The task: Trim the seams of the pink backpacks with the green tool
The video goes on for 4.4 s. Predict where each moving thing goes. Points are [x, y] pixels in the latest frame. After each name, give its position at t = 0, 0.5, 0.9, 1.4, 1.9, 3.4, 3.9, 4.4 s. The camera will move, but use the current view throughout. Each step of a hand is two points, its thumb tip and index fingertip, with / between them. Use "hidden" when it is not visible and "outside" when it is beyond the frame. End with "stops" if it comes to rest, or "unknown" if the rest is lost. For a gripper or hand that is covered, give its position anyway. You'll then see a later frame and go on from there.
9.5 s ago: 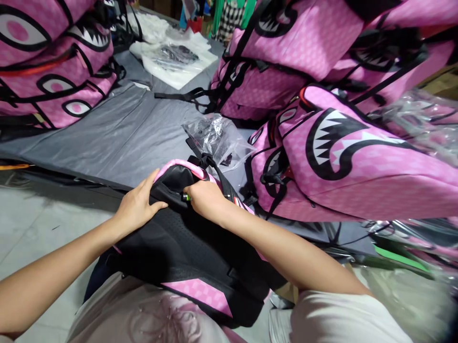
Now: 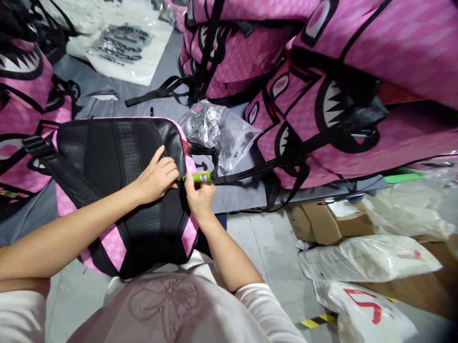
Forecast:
pink shark backpack: [129, 191] [128, 191] [126, 190] [126, 190] [128, 191] [128, 212] [173, 263] [166, 246]
green trimming tool: [199, 177] [198, 175] [197, 173] [200, 171] [201, 171] [170, 282] [281, 242] [200, 237]
left hand: [177, 181]/[175, 180] [178, 180]/[174, 179] [179, 180]/[175, 180] [178, 180]/[175, 181] [179, 181]/[176, 179] [177, 185]/[169, 172] [171, 197]/[155, 190] [139, 199]/[118, 194]
right hand: [189, 173]/[189, 178] [186, 172]/[188, 178] [186, 171]/[189, 178] [185, 169]/[188, 178] [186, 168]/[190, 178] [159, 276]/[150, 265] [255, 228]/[252, 223] [190, 231]/[181, 230]

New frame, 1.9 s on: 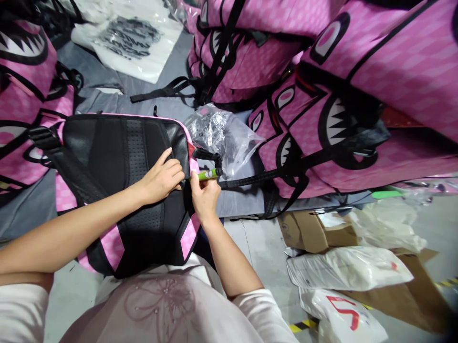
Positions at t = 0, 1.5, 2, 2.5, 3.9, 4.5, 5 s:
pink shark backpack: [130, 191] [130, 212] [175, 267] [168, 250] [156, 233] [158, 229] [156, 232]
green trimming tool: [205, 174] [169, 285] [288, 253] [203, 242] [174, 230] [184, 209] [175, 201]
left hand: [183, 183]/[179, 181] [182, 187]/[173, 173] [178, 200]/[160, 192] [145, 201]/[122, 194] [147, 186]/[162, 134] [152, 182]/[166, 138] [147, 179]/[159, 134]
right hand: [191, 171]/[193, 181] [158, 279]/[150, 268] [262, 238]/[261, 232] [193, 235]/[185, 235] [162, 227]/[156, 219] [177, 214]/[176, 188] [162, 203]/[157, 196]

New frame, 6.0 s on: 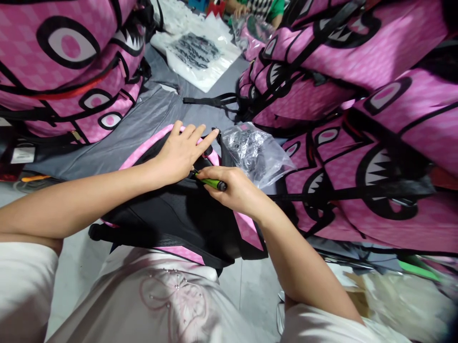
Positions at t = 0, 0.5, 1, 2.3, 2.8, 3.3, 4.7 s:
pink shark backpack: [179, 205] [179, 202] [178, 205] [191, 216] [185, 214] [183, 211] [180, 202]
green trimming tool: [211, 182] [215, 181] [209, 180] [213, 191] [188, 177] [183, 175] [187, 172]
left hand: [196, 162]/[217, 130] [196, 163]/[217, 131] [196, 163]/[216, 132] [166, 157]/[170, 113] [166, 155]/[161, 120] [166, 155]/[162, 123] [168, 150]/[161, 122]
right hand: [209, 184]/[195, 180] [208, 184]/[195, 179] [205, 184]/[195, 178] [208, 192]/[198, 185] [182, 177]/[175, 168] [177, 173]/[175, 168] [183, 169]/[180, 170]

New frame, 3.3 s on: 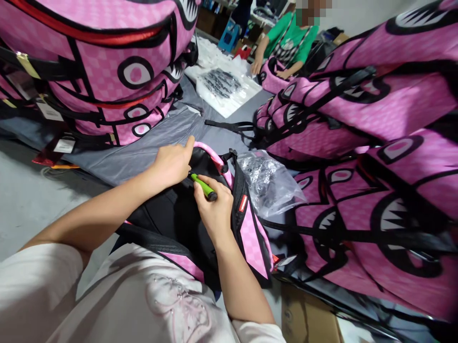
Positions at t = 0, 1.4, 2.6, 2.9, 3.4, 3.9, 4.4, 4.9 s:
pink shark backpack: [197, 221] [195, 211] [204, 222] [207, 218] [209, 225] [207, 235] [196, 230] [194, 223]
green trimming tool: [204, 187] [209, 185] [256, 178] [259, 179] [301, 193] [270, 202] [217, 181] [202, 185]
small black and pink card: hidden hidden hidden hidden [279, 181] [239, 188] [206, 177] hidden
left hand: [189, 166]/[191, 138] [193, 162]/[190, 138] [208, 159]/[195, 135] [210, 160]/[197, 135] [205, 158]/[204, 128] [230, 185]/[224, 188] [177, 180]/[169, 151] [178, 179]/[170, 154]
right hand: [199, 184]/[197, 179] [206, 181]/[203, 182] [243, 186]/[252, 174] [244, 183]/[248, 179] [287, 184]/[282, 181] [244, 191]/[244, 194] [220, 185]/[209, 178] [209, 185]/[201, 184]

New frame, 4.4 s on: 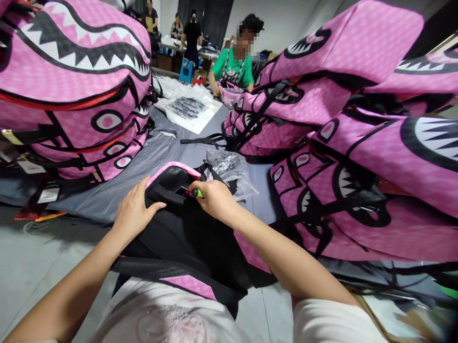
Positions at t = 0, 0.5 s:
green trimming tool: [196, 192] [185, 199]

